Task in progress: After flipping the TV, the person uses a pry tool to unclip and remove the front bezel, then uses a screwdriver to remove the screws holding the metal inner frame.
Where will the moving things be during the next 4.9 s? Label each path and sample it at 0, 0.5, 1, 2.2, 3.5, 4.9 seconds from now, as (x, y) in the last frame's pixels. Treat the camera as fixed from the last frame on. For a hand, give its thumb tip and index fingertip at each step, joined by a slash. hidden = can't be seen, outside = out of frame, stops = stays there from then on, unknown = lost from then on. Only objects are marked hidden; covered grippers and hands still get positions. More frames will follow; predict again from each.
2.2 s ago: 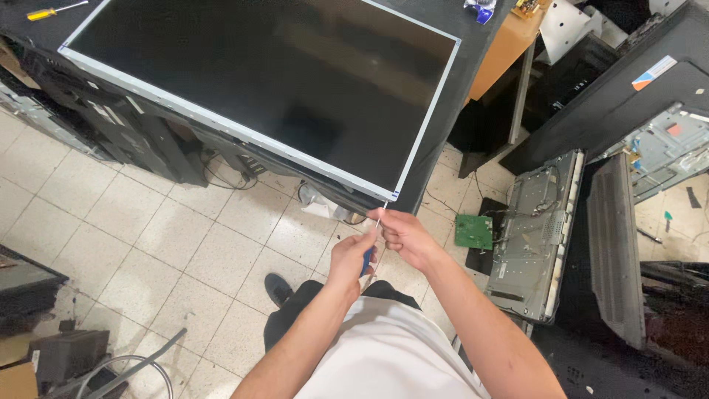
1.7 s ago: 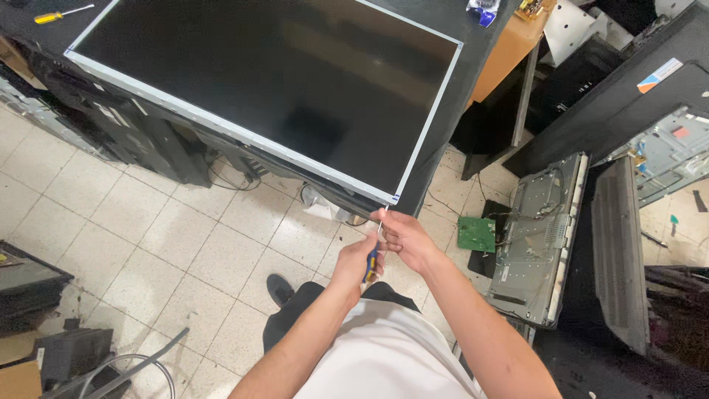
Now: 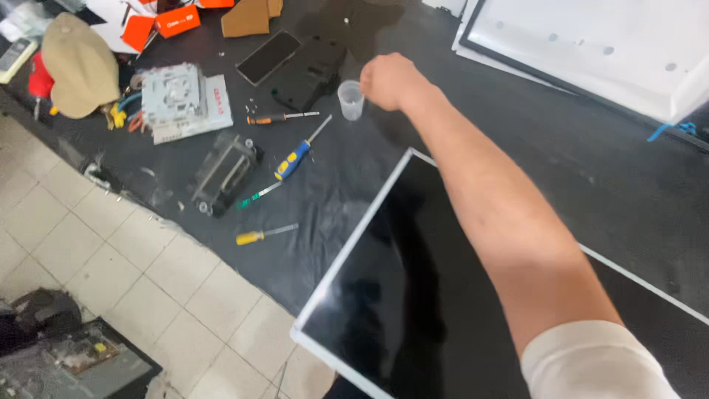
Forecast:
blue and yellow screwdriver: hidden hidden (253, 371) outside outside outside
right hand: (368, 83)/(371, 94) (356, 93)/(347, 94) (471, 204)/(457, 179) outside outside outside

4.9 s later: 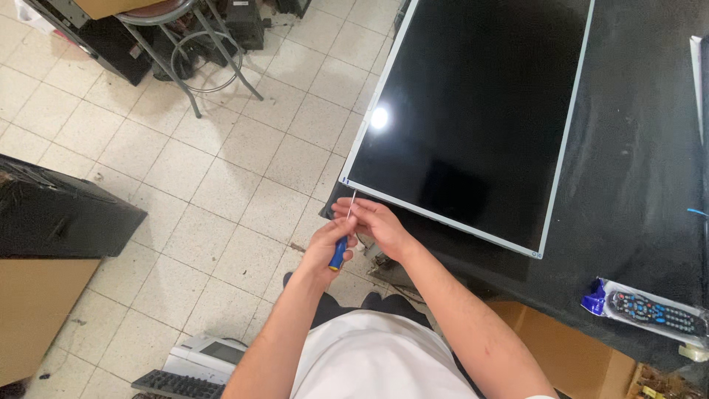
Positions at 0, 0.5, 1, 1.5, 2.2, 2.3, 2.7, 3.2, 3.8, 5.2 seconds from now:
blue and yellow screwdriver: (343, 238) (343, 228) (342, 229) (343, 229) (339, 234) (337, 239) (334, 234) (394, 290) (496, 296) (499, 296)
left hand: (354, 217)/(354, 220) (361, 229)/(347, 232) (356, 228)/(346, 234) (353, 225)/(347, 235) (352, 227)/(346, 236) (342, 221)/(343, 235) (330, 215)/(340, 234) (395, 275)/(400, 295) (503, 295)/(498, 293) (500, 281)/(501, 294)
right hand: (350, 205)/(338, 199) (343, 202)/(346, 205) (339, 205)/(345, 209) (351, 198)/(349, 197) (354, 194)/(349, 191) (355, 194)/(348, 190) (352, 194)/(344, 190) (431, 252)/(428, 258) (516, 266)/(507, 258) (517, 267)/(501, 260)

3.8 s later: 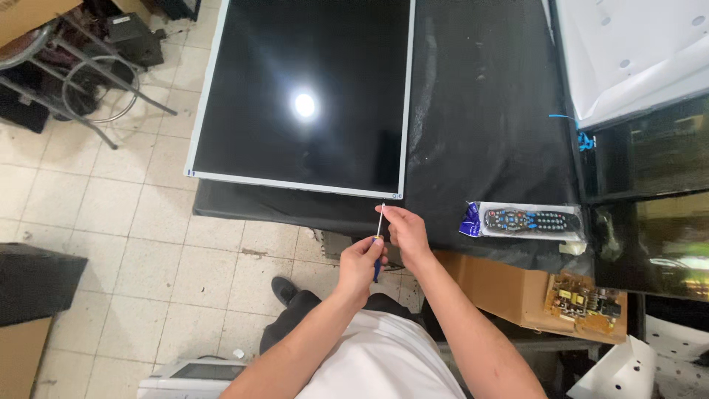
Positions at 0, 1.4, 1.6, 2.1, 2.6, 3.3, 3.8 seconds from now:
left hand: (380, 240)/(383, 240) (377, 228)/(385, 240) (375, 216)/(395, 235) (383, 226)/(392, 236) (383, 232)/(387, 241) (375, 229)/(389, 242) (369, 222)/(392, 237)
right hand: (384, 209)/(378, 204) (384, 210)/(375, 208) (380, 211)/(375, 215) (374, 211)/(380, 221) (378, 207)/(374, 207) (378, 203)/(381, 210) (385, 204)/(376, 202)

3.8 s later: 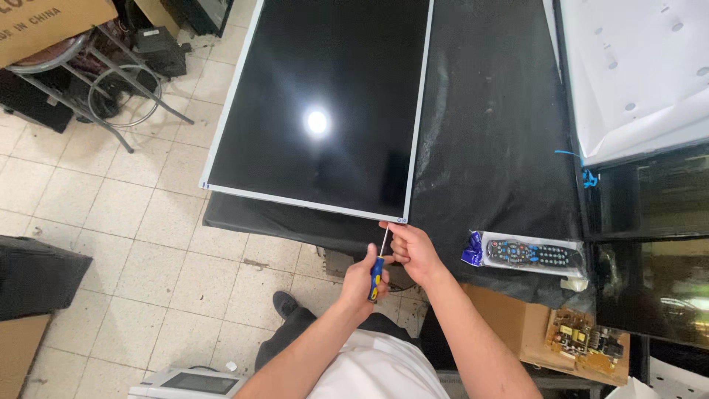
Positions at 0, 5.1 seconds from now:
right hand: (387, 227)/(380, 224) (290, 227)/(290, 242)

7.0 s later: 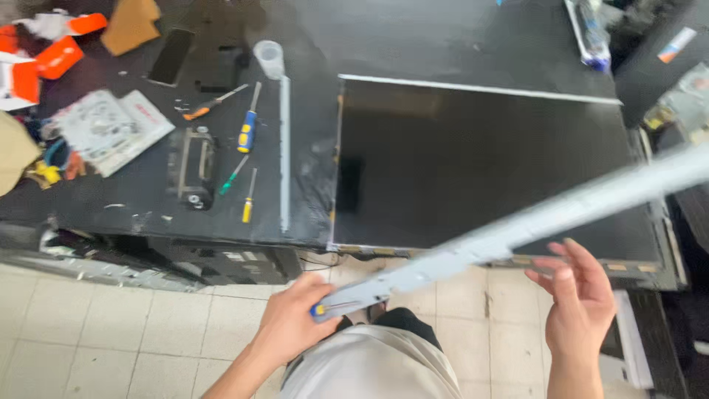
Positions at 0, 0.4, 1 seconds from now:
blue and yellow screwdriver: (326, 309) (285, 251) (336, 133)
long metal frame strip: (515, 231) (303, 125) (335, 66)
left hand: (337, 320)/(338, 293) (298, 258)/(284, 250) (342, 128)/(343, 134)
right hand: (563, 267)/(566, 244) (484, 227)/(478, 222) (508, 285)/(490, 287)

